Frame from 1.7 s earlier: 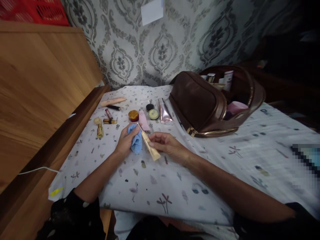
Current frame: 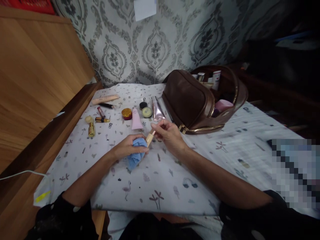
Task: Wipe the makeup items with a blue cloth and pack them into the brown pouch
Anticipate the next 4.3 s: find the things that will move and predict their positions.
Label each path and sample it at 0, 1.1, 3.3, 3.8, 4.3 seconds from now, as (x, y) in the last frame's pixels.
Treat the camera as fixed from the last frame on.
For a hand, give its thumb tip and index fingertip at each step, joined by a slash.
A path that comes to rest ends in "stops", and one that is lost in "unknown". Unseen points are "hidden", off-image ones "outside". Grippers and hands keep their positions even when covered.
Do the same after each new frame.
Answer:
slim beige tube: (150, 139) (153, 136) (220, 83) (214, 81) (213, 83)
right hand: (150, 125)/(157, 129) (158, 117)/(163, 126) (218, 69)/(213, 72) (213, 70)/(208, 73) (201, 88)/(194, 93)

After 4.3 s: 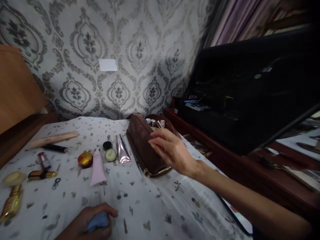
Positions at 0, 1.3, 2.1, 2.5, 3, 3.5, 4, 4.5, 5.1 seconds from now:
blue cloth: hidden (80, 203) (154, 153) (153, 152) (155, 151) (81, 141) (87, 159) (86, 164) (103, 187)
red jar with gold lid: (85, 159) (85, 159) (85, 159) (85, 159) (85, 159) (85, 159) hidden hidden (112, 182)
pale pink tube: (98, 168) (104, 174) hidden hidden hidden (112, 177) stops
brown makeup pouch: (149, 145) (149, 145) (161, 145) (159, 145) stops
right hand: (153, 144)/(149, 145) (106, 193)/(101, 180) (110, 186)/(107, 175) (107, 187)/(106, 175) (111, 184)/(106, 175) (116, 177)/(110, 174) (116, 177)/(109, 173) (116, 177)/(110, 173) (106, 193)/(103, 172)

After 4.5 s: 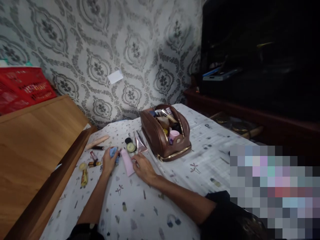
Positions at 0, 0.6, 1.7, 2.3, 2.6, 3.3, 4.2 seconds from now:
blue cloth: (114, 156) (124, 169) (116, 170) (114, 167) (117, 169) (117, 164) (120, 169)
red jar with gold lid: hidden (133, 167) (125, 169) (125, 171) (125, 168) (128, 163) (127, 161)
left hand: (118, 150)/(115, 148) (128, 165)/(127, 163) (113, 160)/(122, 161) (113, 161)/(119, 165) (112, 161)/(119, 156) (115, 161)/(122, 157) (117, 161)/(121, 158)
right hand: (135, 164)/(131, 161) (129, 174)/(124, 160) (121, 172)/(121, 167) (121, 172)/(122, 168) (124, 167)/(124, 165) (128, 156)/(124, 160) (129, 157)/(127, 158)

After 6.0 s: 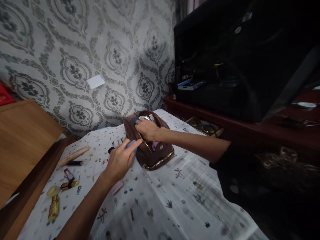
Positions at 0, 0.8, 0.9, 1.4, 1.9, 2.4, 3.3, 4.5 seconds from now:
blue cloth: (131, 146) (134, 156) (134, 157) (135, 157) (97, 164) (105, 175) (114, 178) (116, 185)
pale green jar with dark lid: (114, 159) (114, 159) (114, 159) (114, 159) (114, 159) (113, 158) hidden (121, 181)
left hand: (131, 148)/(141, 140) (133, 149)/(141, 139) (132, 149)/(141, 140) (133, 149)/(141, 139) (93, 159)/(94, 154) (112, 173)/(111, 166) (109, 179)/(113, 168) (123, 188)/(115, 168)
right hand: (141, 134)/(139, 132) (138, 127)/(136, 128) (139, 127)/(137, 129) (138, 111)/(140, 114) (127, 181)/(129, 182) (114, 162)/(114, 154) (113, 180)/(117, 178) (115, 177)/(117, 169)

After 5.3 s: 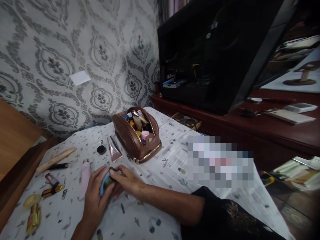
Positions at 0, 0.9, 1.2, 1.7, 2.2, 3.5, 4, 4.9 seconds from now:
blue cloth: (105, 183) (101, 180) (101, 185) (103, 190) (105, 172) (104, 175) (123, 146) (125, 149)
pale green jar with dark lid: (111, 177) (109, 173) (107, 170) (110, 173) (114, 158) (117, 175) (135, 127) hidden
left hand: (111, 181)/(108, 169) (109, 177)/(105, 165) (109, 179)/(108, 168) (103, 174)/(107, 169) (101, 158)/(106, 156) (108, 164)/(109, 177) (120, 145)/(130, 132) (122, 148)/(131, 133)
right hand: (108, 169)/(111, 172) (107, 174)/(110, 166) (108, 177)/(107, 162) (112, 178)/(105, 168) (114, 162)/(112, 150) (107, 185)/(110, 163) (136, 124)/(137, 115) unknown

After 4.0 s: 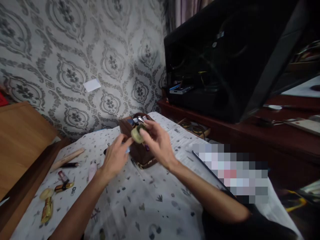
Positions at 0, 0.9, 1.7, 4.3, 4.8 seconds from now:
brown makeup pouch: (140, 143) (141, 141) (141, 138) (140, 136) (138, 137)

